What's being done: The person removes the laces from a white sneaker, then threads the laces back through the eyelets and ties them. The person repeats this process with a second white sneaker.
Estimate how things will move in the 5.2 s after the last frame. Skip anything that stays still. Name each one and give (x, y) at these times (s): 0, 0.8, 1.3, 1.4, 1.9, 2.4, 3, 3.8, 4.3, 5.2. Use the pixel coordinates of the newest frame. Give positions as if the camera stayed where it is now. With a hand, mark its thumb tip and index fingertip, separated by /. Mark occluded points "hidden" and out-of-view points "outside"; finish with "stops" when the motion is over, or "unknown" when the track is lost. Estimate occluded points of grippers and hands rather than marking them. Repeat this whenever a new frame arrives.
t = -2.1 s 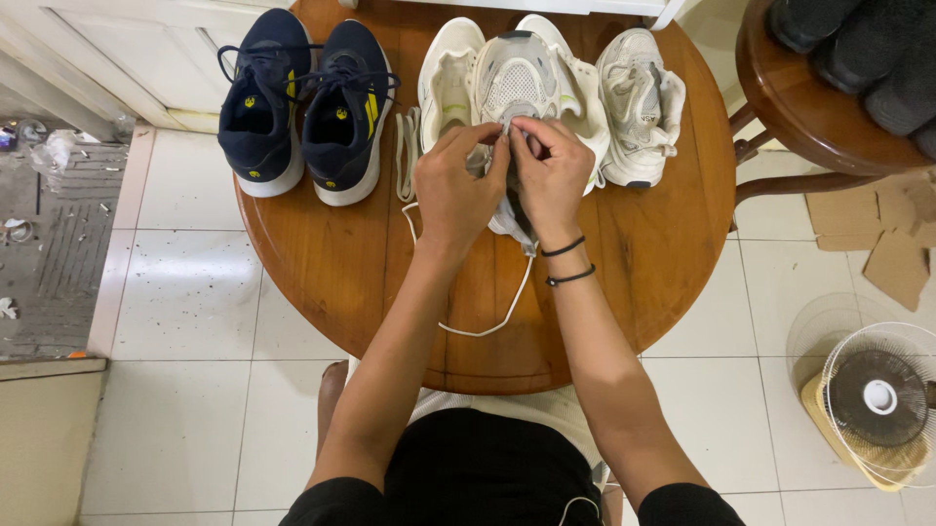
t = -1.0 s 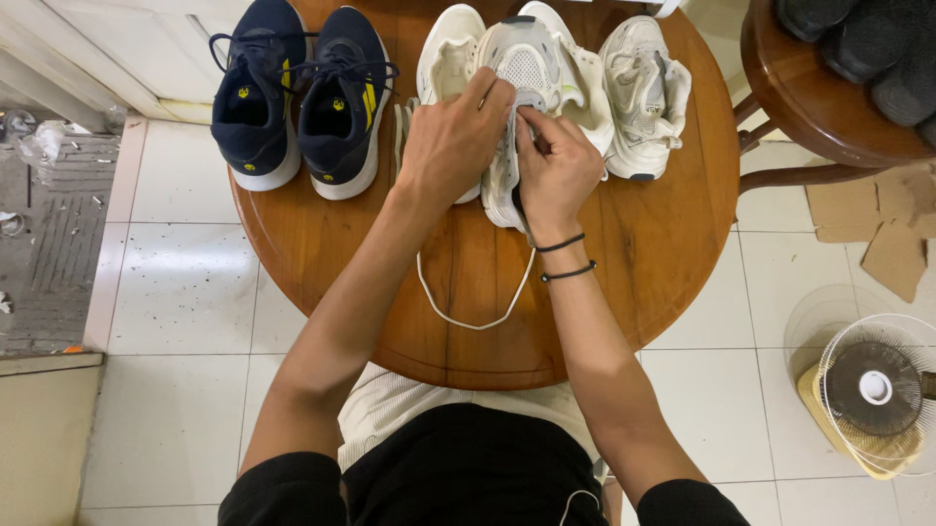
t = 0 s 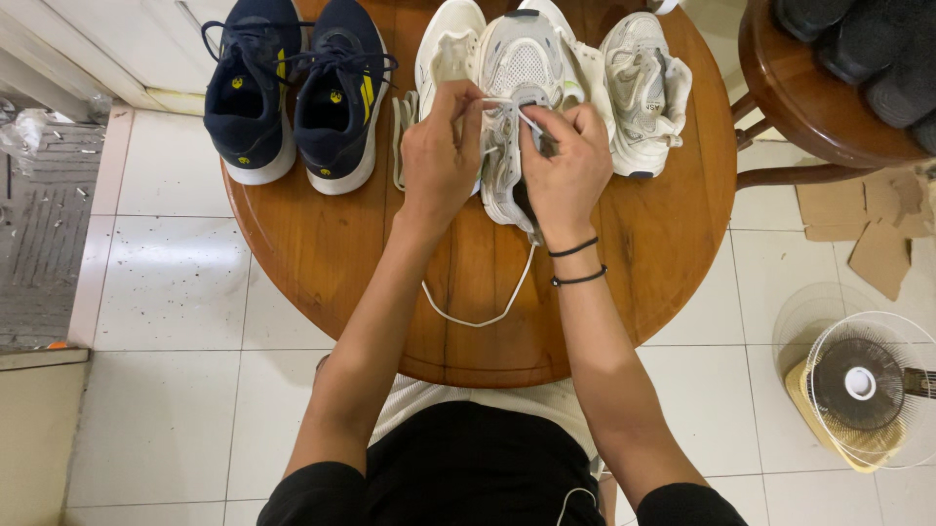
white shoelace: (468, 324) (465, 323) (468, 324) (466, 324) (466, 325) (447, 274) (445, 263) (456, 241) (459, 238) (464, 214)
left hand: (478, 103)/(473, 95) (470, 112)/(440, 86) (492, 171)/(481, 145) (498, 146)/(490, 108) (520, 110)/(518, 86) (496, 118)/(491, 119) (509, 119)/(492, 97) (499, 124)/(494, 122) (498, 139)/(495, 131) (507, 116)/(505, 103)

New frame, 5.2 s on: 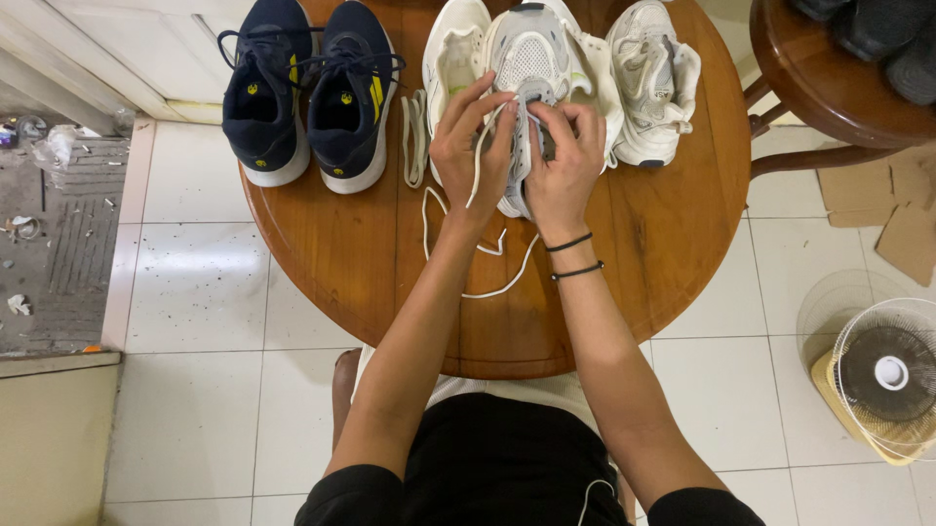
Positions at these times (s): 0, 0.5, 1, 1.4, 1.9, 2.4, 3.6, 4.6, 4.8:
white shoelace: (469, 206) (475, 216) (486, 223) (480, 224) (480, 225) (484, 224) stops
left hand: (509, 108)/(507, 94) (503, 120)/(500, 116) (501, 135)/(498, 130) (511, 111)/(502, 93) (507, 120)/(504, 115) (506, 127)/(499, 130) (513, 107)/(508, 89) (507, 122)/(501, 124) (505, 127)/(499, 129)

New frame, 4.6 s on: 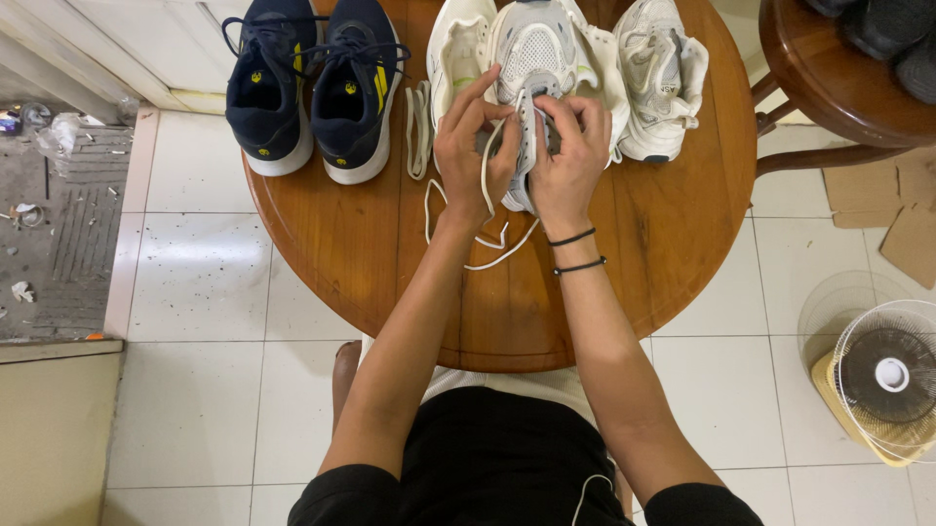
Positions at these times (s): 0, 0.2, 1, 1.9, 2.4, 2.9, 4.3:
left hand: (510, 116)/(505, 117) (508, 121)/(503, 122) (520, 108)/(508, 94) (509, 123)/(503, 126) (507, 138)/(492, 145) (520, 109)/(507, 92) (504, 135)/(497, 139)

